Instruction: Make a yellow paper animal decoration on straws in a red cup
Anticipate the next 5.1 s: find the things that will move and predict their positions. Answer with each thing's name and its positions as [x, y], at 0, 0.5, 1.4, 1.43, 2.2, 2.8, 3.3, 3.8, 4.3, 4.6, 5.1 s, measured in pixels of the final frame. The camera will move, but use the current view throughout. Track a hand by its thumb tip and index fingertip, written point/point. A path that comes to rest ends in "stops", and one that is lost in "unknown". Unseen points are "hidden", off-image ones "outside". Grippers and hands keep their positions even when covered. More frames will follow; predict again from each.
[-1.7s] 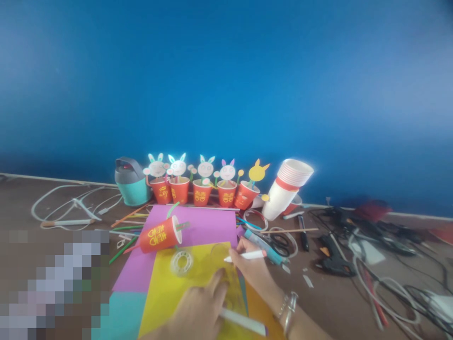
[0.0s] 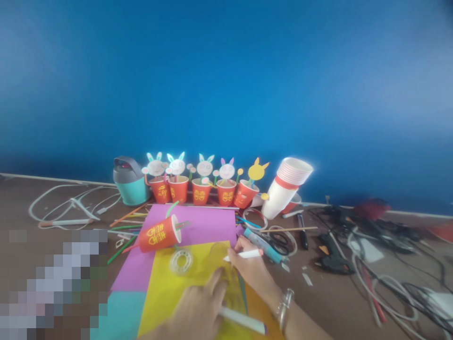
white marker with orange-pink end: [243, 255] [244, 256] [244, 255] [244, 255] [244, 255] [244, 255] [248, 250] [260, 244] [251, 252] stops
right hand: [231, 249]/[238, 257] [231, 250]/[237, 257] [231, 249]/[238, 257] [231, 249]/[238, 257] [230, 248]/[237, 257] [230, 248]/[238, 257] [233, 242]/[241, 253] [244, 236]/[255, 248] [234, 246]/[243, 256] stops

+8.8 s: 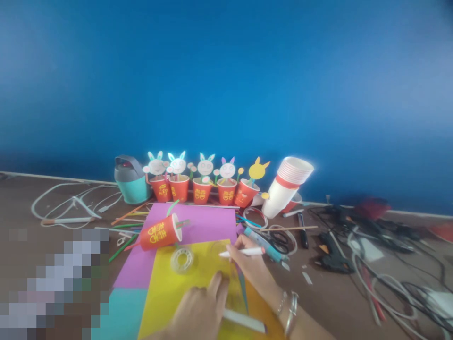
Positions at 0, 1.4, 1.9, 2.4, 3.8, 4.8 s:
white marker with orange-pink end: [243, 252] [250, 268] [254, 252] hidden [232, 242] [233, 242]
white marker with dark end: [244, 320] hidden [237, 327] [248, 326] stops
right hand: [228, 245]/[237, 254] [236, 255]/[240, 266] [237, 243]/[244, 253] unknown

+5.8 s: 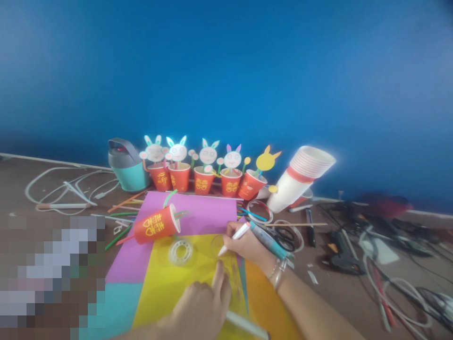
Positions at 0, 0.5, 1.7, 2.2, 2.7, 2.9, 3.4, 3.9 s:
white marker with orange-pink end: [234, 239] [237, 234] [253, 249] [252, 248] [253, 247] [253, 248] [253, 246] [260, 241]
left hand: [220, 304]/[226, 281] [220, 302]/[227, 281] [221, 303]/[234, 274] stops
right hand: [224, 239]/[232, 240] [227, 232]/[236, 235] [238, 240]/[245, 251] [237, 243]/[243, 252] [238, 242]/[245, 251] [238, 242]/[245, 251] [238, 241]/[245, 250] [244, 231]/[253, 245]

